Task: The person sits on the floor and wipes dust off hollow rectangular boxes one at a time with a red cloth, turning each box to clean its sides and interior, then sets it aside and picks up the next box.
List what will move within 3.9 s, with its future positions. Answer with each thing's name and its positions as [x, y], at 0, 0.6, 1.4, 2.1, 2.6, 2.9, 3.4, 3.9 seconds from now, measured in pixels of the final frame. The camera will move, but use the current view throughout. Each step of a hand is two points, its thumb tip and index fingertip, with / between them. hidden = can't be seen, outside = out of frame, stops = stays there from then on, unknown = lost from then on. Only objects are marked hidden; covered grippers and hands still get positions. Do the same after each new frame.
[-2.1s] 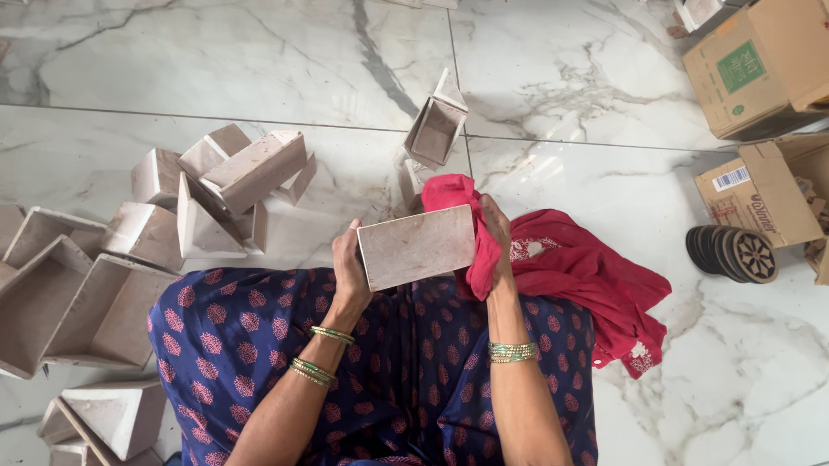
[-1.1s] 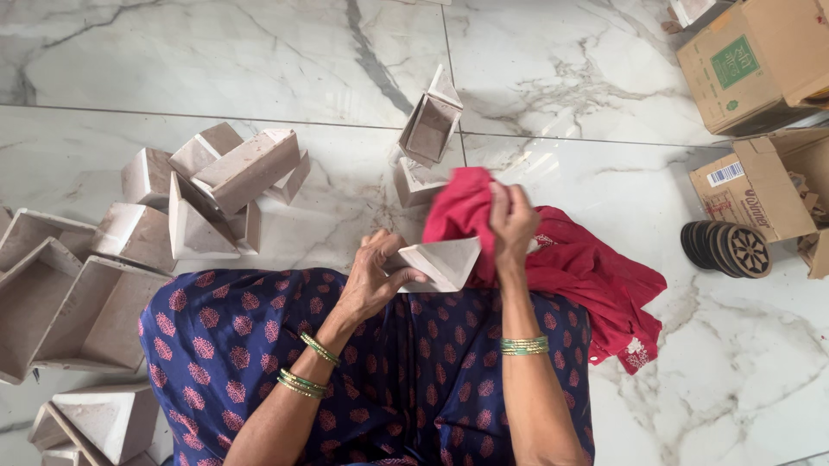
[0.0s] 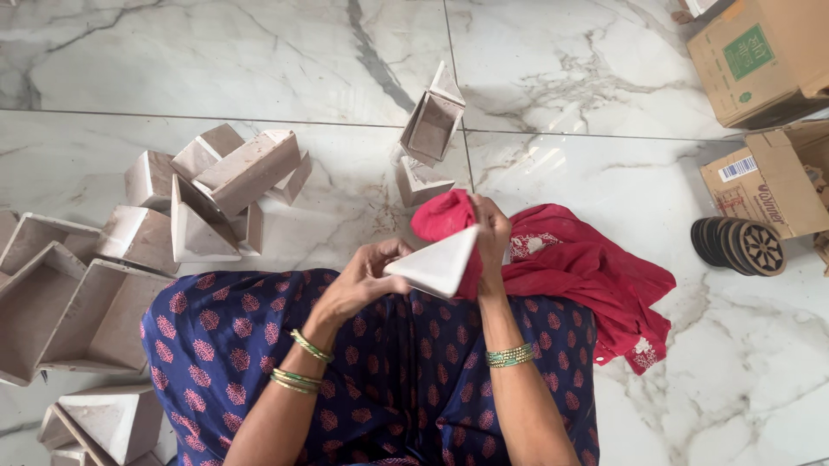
long hollow wooden box: [438, 263] [416, 255] [392, 246] [405, 255] [384, 280] [424, 261] [410, 235] [379, 231]
red cloth: [563, 269] [540, 270] [548, 269] [563, 265] [552, 271] [573, 269] [574, 262] [562, 269]
left hand: [408, 278]/[406, 269] [375, 239]/[387, 267] [364, 240]/[390, 234] [348, 229]/[373, 229] [363, 242]/[379, 266] [377, 242]/[371, 270] [378, 243]/[372, 227] [354, 237]/[351, 228]
right hand: [476, 196]/[463, 211] [378, 222]/[393, 230] [421, 233]/[433, 249] [466, 195]/[470, 204] [376, 219]/[394, 225] [476, 191]/[473, 212] [516, 206]/[506, 216] [425, 242]/[440, 256]

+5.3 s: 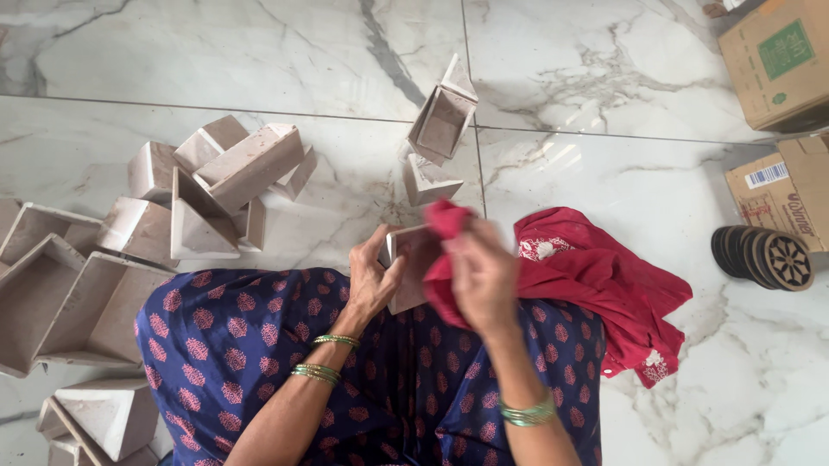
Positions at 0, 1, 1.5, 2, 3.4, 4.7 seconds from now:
long hollow wooden box: [411, 267] [418, 264] [411, 257] [412, 245] [404, 247] [421, 239]
left hand: [404, 250]/[398, 232] [390, 249]/[391, 235] [404, 242]/[400, 227] [398, 229]/[396, 219] [396, 231]/[394, 219] [389, 228]/[395, 217]
right hand: [456, 245]/[450, 242] [482, 255]/[481, 250] [435, 259]/[434, 246] [452, 237]/[441, 222] [421, 259]/[417, 235] [488, 268]/[478, 243]

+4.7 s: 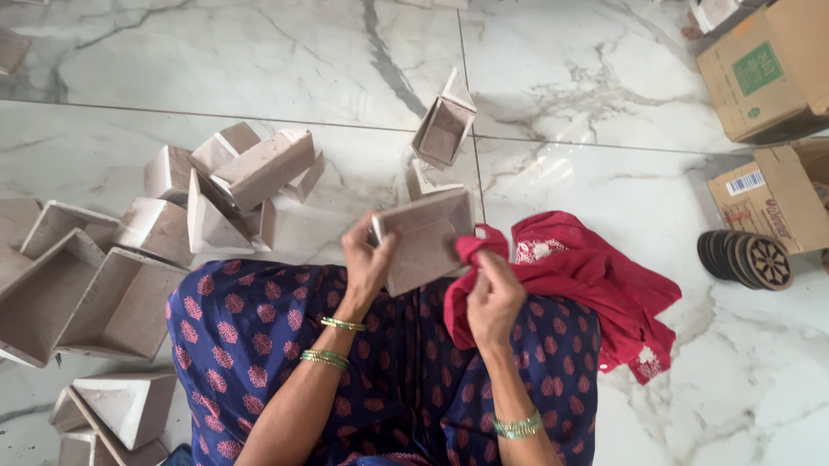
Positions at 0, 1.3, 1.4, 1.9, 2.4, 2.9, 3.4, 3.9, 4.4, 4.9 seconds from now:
long hollow wooden box: [424, 241] [426, 270] [429, 270] [431, 269] [420, 256] [430, 266] [413, 251] [425, 244] [437, 246] [426, 260]
left hand: [392, 230]/[398, 220] [436, 276]/[434, 209] [431, 274]/[428, 206] [418, 271]/[419, 202] [402, 261]/[400, 189] [432, 280]/[422, 215] [413, 260]/[406, 228] [391, 245]/[387, 213] [405, 247]/[403, 219] [430, 283]/[430, 229]
right hand: [488, 266]/[478, 243] [468, 240]/[467, 221] [469, 249]/[463, 223] [493, 261]/[485, 240] [492, 243]/[498, 219] [463, 238]/[458, 226] [451, 257]/[438, 229] [502, 245]/[505, 217] [490, 257]/[493, 251] [456, 253]/[462, 249]

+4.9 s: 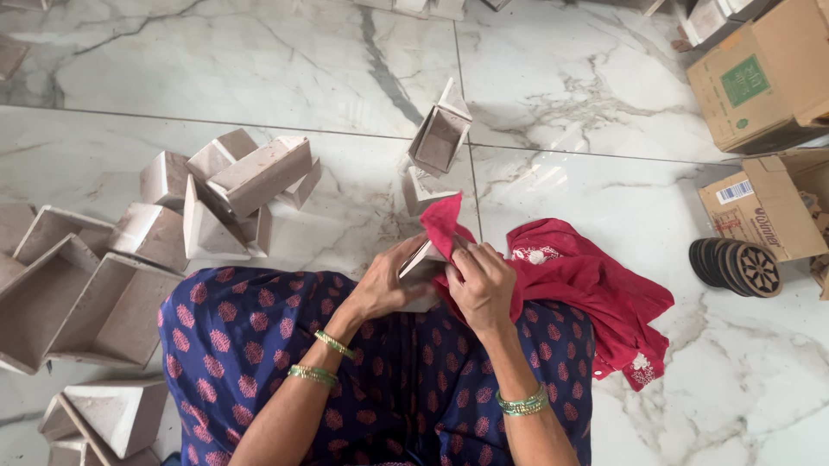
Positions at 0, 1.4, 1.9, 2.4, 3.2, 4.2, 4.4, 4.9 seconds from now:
long hollow wooden box: [422, 267] [143, 190] [117, 239] stops
red cloth: [563, 283] [575, 287] [570, 289] [556, 298] [571, 285] [601, 296] [609, 289] [579, 290]
small hollow wooden box: [422, 189] [422, 189] [422, 189] [422, 189] [449, 236] [563, 201] [558, 206] [501, 222]
left hand: [426, 290]/[426, 236] [201, 215]/[106, 144] [190, 212]/[76, 151] [379, 219]/[400, 165] [436, 251]/[447, 222] [476, 347]/[495, 303] [481, 289]/[505, 268] [315, 278]/[319, 246]
right hand: [452, 260]/[458, 256] [537, 253]/[529, 249] [526, 260]/[517, 254] [444, 299]/[466, 263] [444, 270]/[474, 219] [540, 234]/[577, 217] [539, 241]/[576, 221] [488, 253]/[520, 225]

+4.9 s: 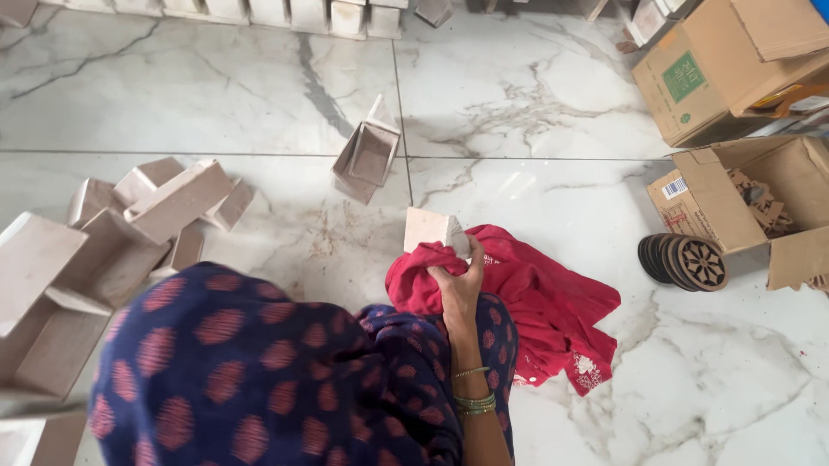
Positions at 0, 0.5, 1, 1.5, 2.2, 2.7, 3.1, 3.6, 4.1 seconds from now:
red cloth: [518, 295] [504, 282] [526, 281] [515, 280] [510, 278] [513, 283] [516, 286] [511, 284] [509, 281]
small hollow wooden box: [434, 232] [396, 229] [389, 225] [386, 245] [388, 242] [385, 235] [379, 254] [375, 258] [372, 254]
left hand: [241, 298]/[251, 267] [365, 270]/[365, 199] [390, 246]/[383, 240] [385, 266]/[381, 256] [379, 265]/[385, 247] [378, 263]/[380, 252] [377, 280]/[379, 245] [360, 241]/[377, 252] [355, 237]/[375, 238]
right hand: [427, 263]/[458, 233] [401, 272]/[411, 212] [455, 198]/[463, 177] [413, 185]/[412, 191] [441, 186]/[443, 188] [431, 187]/[422, 193] [405, 203]/[411, 210] [404, 206]/[401, 194] [393, 206]/[389, 179]

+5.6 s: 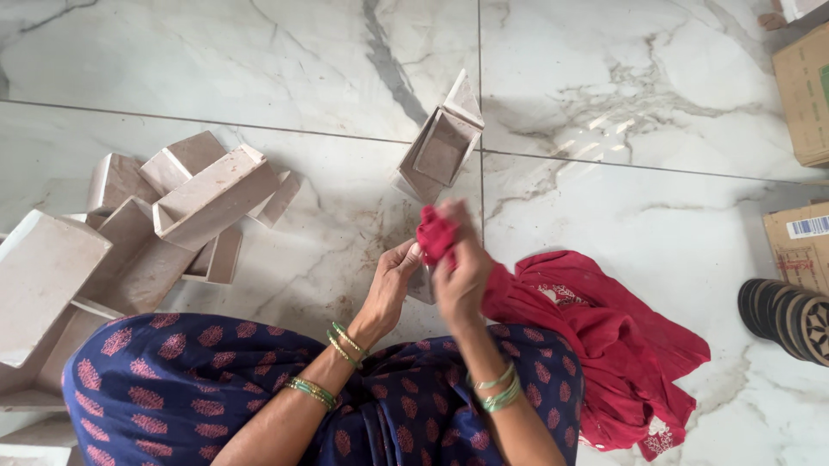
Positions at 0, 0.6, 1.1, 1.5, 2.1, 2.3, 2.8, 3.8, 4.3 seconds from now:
small hollow wooden box: [421, 278] [420, 251] [437, 250] [432, 284] [443, 283] [438, 277] [436, 264] [416, 268] [407, 270]
left hand: [420, 243]/[435, 250] [401, 236]/[416, 248] [394, 228]/[419, 232] [426, 289]/[430, 250] [432, 293]/[432, 271] [435, 288]/[431, 265] [429, 268]/[428, 251] [399, 241]/[419, 253] [406, 240]/[412, 223]
right hand: [455, 238]/[449, 203] [455, 252]/[449, 221] [471, 216]/[460, 209] [454, 234]/[451, 222] [472, 219]/[471, 211] [482, 222]/[481, 214] [546, 206]/[541, 200] [422, 273]/[410, 254] [474, 229]/[479, 213]

